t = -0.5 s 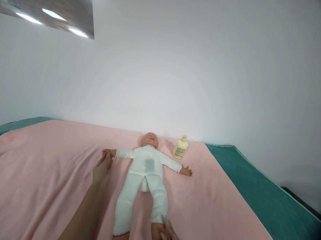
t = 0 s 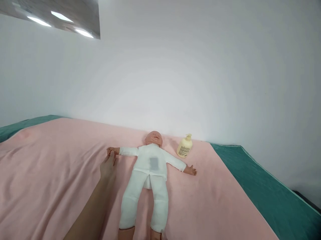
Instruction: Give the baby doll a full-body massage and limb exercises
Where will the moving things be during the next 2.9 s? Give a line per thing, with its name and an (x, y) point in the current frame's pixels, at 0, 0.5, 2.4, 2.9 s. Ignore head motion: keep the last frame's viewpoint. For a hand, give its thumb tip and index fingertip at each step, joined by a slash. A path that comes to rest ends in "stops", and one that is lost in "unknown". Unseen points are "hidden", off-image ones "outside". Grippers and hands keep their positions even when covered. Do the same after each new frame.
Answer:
baby doll in white outfit: (150, 168) (151, 166) (152, 167) (154, 160)

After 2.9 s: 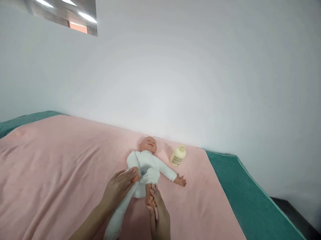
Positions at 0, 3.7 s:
left hand: (133, 180)/(137, 174) (112, 159)/(110, 155)
right hand: (152, 204)/(152, 188) (143, 201)/(140, 195)

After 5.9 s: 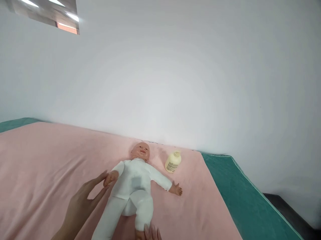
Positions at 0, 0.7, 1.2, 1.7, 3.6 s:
left hand: (105, 185)/(104, 173) (113, 187)/(116, 177) unknown
right hand: (134, 210)/(135, 195) (146, 207)/(148, 189) unknown

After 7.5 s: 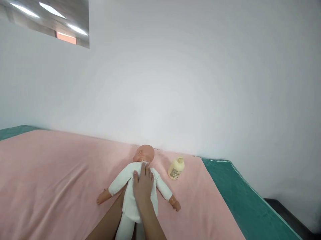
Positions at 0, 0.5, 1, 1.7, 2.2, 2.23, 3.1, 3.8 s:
baby doll in white outfit: (140, 188) (140, 189) (139, 197) stops
right hand: (137, 171)/(144, 162) (132, 183)/(134, 170) (131, 197)/(130, 186) (148, 214)/(141, 214) (149, 208)/(142, 207) (149, 208)/(143, 206) (146, 207)/(142, 200) (146, 202)/(142, 195)

